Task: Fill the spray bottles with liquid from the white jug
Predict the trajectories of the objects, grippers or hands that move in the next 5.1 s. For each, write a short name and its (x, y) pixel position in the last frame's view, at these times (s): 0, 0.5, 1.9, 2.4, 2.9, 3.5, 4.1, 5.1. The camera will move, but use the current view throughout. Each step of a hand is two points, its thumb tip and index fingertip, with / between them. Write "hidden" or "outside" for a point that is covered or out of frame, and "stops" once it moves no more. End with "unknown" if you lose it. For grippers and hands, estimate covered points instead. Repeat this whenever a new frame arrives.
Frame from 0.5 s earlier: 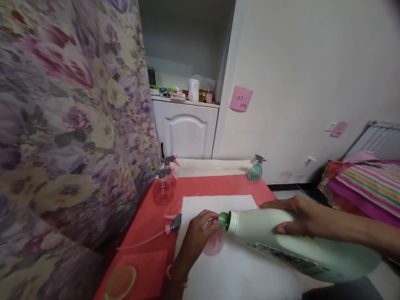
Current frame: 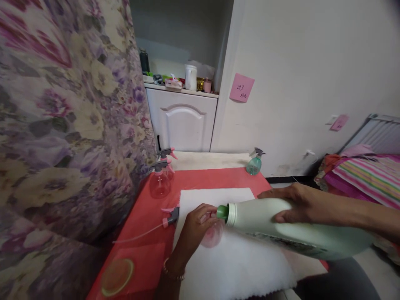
white jug with green spout: (297, 230) (295, 224) (290, 219) stops

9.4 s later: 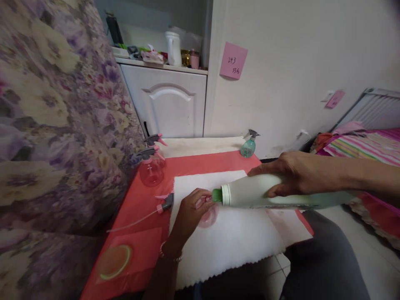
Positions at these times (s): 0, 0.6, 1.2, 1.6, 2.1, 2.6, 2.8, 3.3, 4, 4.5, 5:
white jug with green spout: (284, 193) (284, 193) (284, 193) (283, 192) (284, 193) (283, 203) (279, 195) (224, 165) (219, 167) stops
clear pink spray bottle body: (206, 213) (206, 214) (206, 213) (207, 213) (207, 214) (205, 214) (205, 213) (203, 211) (204, 211) (214, 209) (239, 219)
left hand: (213, 202)/(214, 199) (213, 202)/(215, 199) (214, 202)/(215, 199) (214, 202)/(215, 199) (214, 202)/(215, 199) (210, 202)/(213, 198) (208, 201)/(210, 194) (206, 205)/(205, 192) (207, 223)/(196, 192) (220, 218)/(201, 191) (243, 228)/(221, 201)
right hand: (271, 194)/(250, 179) (272, 195)/(250, 179) (272, 195)/(251, 180) (273, 195)/(252, 179) (273, 196)/(251, 181) (277, 199)/(258, 184) (276, 177)/(263, 163) (232, 161)/(239, 148) (241, 204)/(244, 190) (250, 222)/(247, 209) (242, 235)/(248, 203)

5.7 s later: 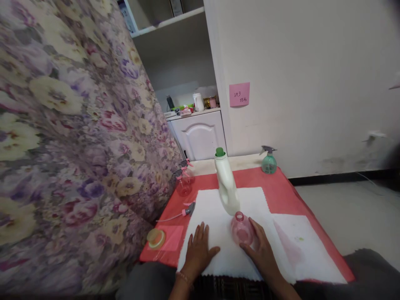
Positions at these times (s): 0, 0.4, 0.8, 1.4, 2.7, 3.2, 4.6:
grey and pink spray head with tube: (189, 208) (189, 208) (190, 209) (199, 191) (235, 205) (236, 206) (239, 207)
left hand: (215, 248)/(207, 227) (193, 229)/(194, 220) (186, 211)/(189, 211) (201, 199)/(202, 191) (240, 214)/(241, 209) (242, 214)/(240, 209) (237, 224)/(239, 210)
right hand: (244, 241)/(250, 220) (244, 240)/(250, 220) (244, 240)/(250, 220) (244, 239)/(250, 218) (243, 239)/(250, 217) (243, 238)/(250, 217) (239, 217)/(235, 209)

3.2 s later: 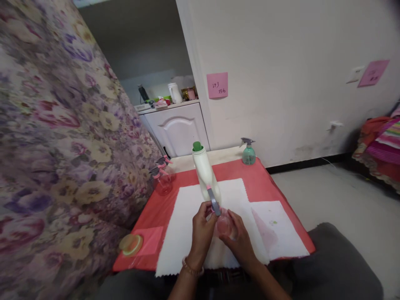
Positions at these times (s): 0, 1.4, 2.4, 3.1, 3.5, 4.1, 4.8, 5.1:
clear pink spray bottle body: (224, 224) (220, 233) (216, 233) stops
left hand: (219, 210)/(218, 206) (214, 220)/(216, 207) (219, 198)/(218, 190) stops
right hand: (222, 233)/(229, 211) (217, 213)/(212, 206) (216, 214)/(217, 208) stops

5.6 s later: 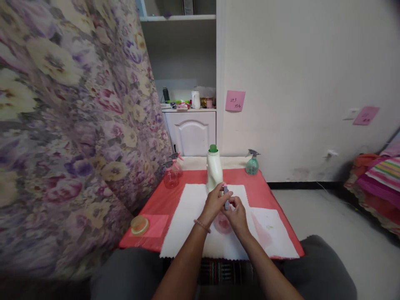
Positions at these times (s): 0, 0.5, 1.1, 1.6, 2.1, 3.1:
left hand: (231, 193)/(229, 186) (232, 193)/(229, 186) (232, 192)/(229, 186) (232, 192)/(229, 185) (233, 193)/(228, 184) (217, 220)/(216, 209)
right hand: (223, 206)/(226, 203) (224, 207)/(226, 203) (225, 206)/(225, 201) (225, 207)/(226, 203) (224, 208)/(226, 201) (231, 224)/(233, 205)

